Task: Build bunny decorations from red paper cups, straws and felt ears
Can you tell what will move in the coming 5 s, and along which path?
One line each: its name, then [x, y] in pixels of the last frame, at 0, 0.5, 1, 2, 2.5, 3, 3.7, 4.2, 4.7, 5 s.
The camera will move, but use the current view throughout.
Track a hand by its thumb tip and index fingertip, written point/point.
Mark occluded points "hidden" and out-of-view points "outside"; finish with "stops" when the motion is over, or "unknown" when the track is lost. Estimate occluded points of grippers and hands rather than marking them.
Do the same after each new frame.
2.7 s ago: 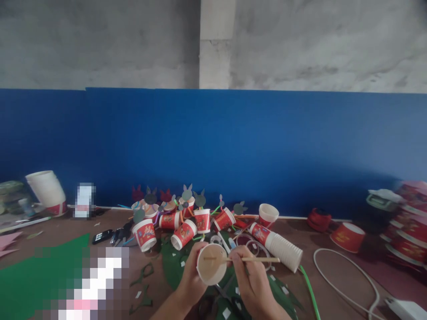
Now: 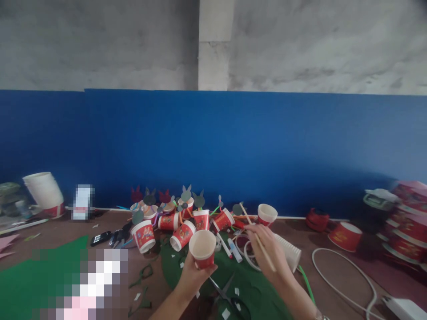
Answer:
red paper cup with white inside: [203, 249] [205, 247] [213, 260] [215, 266] [216, 268] [224, 278] [228, 288] stops
wooden stick: [258, 238] [242, 252] [238, 242] stops
left hand: [215, 264]/[206, 247] [211, 262]/[210, 247] [214, 276]/[222, 257] [212, 276]/[223, 273] [220, 293]/[224, 261] [222, 301]/[227, 263] [217, 298]/[228, 269] [216, 299]/[229, 270] unknown
right hand: [251, 235]/[245, 231] [241, 250]/[233, 244] [223, 262]/[223, 257] [223, 269]/[225, 270] [221, 266]/[225, 275] [229, 262]/[218, 251] [234, 273]/[226, 276] [234, 272]/[226, 275] [228, 274]/[226, 282] [228, 269]/[227, 276]

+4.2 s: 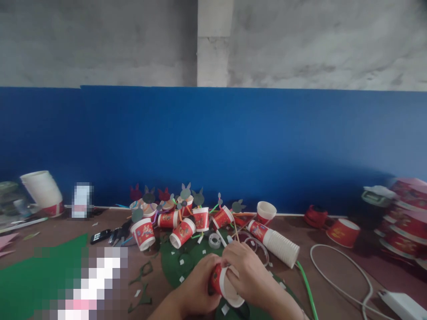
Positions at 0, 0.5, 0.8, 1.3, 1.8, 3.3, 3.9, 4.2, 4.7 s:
red paper cup with white inside: [226, 284] [227, 288] [227, 285] [216, 250] [201, 250] [197, 246] stops
right hand: [233, 268]/[225, 271] [227, 270]/[225, 277] [227, 266]/[226, 272] [219, 234]/[216, 237] [205, 231]/[203, 231] [238, 277]/[232, 276] [235, 291]/[229, 284] [208, 258]/[207, 236] [215, 254]/[202, 235]

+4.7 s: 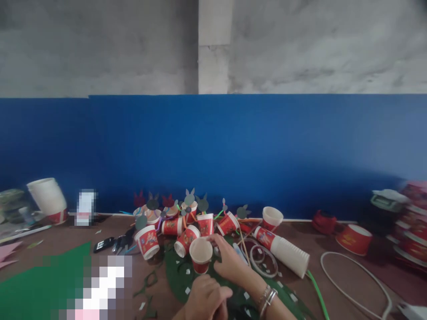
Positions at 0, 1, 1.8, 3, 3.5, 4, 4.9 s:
red bunny cup with pink straw arm: [228, 223] [230, 218] [187, 187] [164, 245] stops
bunch of yellow and green straws: hidden hidden hidden hidden hidden [255, 223] [219, 261]
right hand: [221, 263]/[207, 243] [236, 215]/[235, 218] [194, 190]/[190, 191] [221, 221]/[222, 216] unknown

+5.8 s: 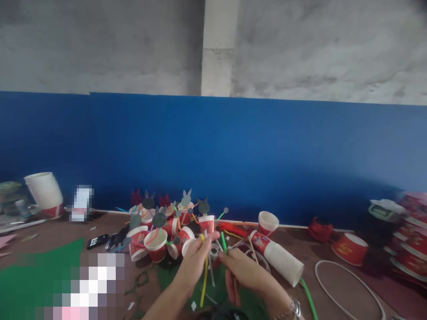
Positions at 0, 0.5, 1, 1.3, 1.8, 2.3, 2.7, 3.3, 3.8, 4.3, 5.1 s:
bunch of yellow and green straws: [211, 263] [209, 270] [215, 282] [209, 284] [209, 284] [211, 285] [211, 288] [208, 278] [205, 279] [206, 275] [205, 270]
left hand: [212, 237]/[217, 235] [215, 239]/[220, 248] [226, 252]/[229, 263] [226, 254]/[227, 265] [227, 256]/[229, 267] [229, 267]/[229, 279] [231, 264]/[228, 276] [224, 249]/[221, 263] [224, 251]/[222, 266] [224, 248]/[222, 264] [222, 246]/[220, 260]
right hand: [218, 255]/[217, 270] [222, 258]/[228, 273] [218, 247]/[218, 252] [223, 244]/[226, 263] [220, 247]/[219, 256] [218, 254]/[216, 259] [217, 254]/[218, 257] [228, 245]/[215, 240] [222, 249]/[213, 240] [219, 243]/[214, 240] [219, 241]/[214, 238]

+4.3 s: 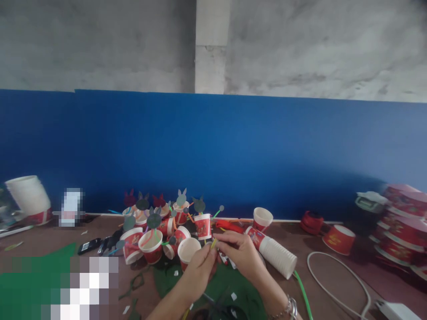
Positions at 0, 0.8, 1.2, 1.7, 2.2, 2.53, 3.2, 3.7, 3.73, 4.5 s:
red bunny cup with green straw arm: [203, 227] [203, 227] [203, 227] [203, 227] [203, 227] [203, 227] [203, 227] [210, 238] [211, 237] [202, 217]
bunch of yellow and green straws: [202, 274] [201, 269] [201, 269] [196, 270] [186, 265] [187, 263] [190, 263] [172, 252] [172, 251] [177, 257]
small roll of clear tape: [209, 248] [209, 248] [209, 248] [209, 248] [212, 250] [214, 251] [204, 249] [184, 232] [184, 232] [189, 234]
left hand: [219, 246]/[218, 261] [218, 244]/[216, 258] [218, 244]/[215, 260] [210, 238]/[210, 254] [202, 231]/[201, 244] [202, 231]/[202, 245] [197, 227]/[198, 241] [171, 217]/[175, 224] [171, 217]/[175, 223] [179, 218]/[183, 227]
right hand: [215, 241]/[209, 238] [214, 239]/[209, 236] [217, 240]/[210, 243] [221, 237]/[211, 230] [216, 257]/[212, 254] [216, 246]/[210, 252] [212, 254]/[205, 255] [213, 247]/[220, 231] [213, 245]/[220, 232] [209, 220]/[210, 216]

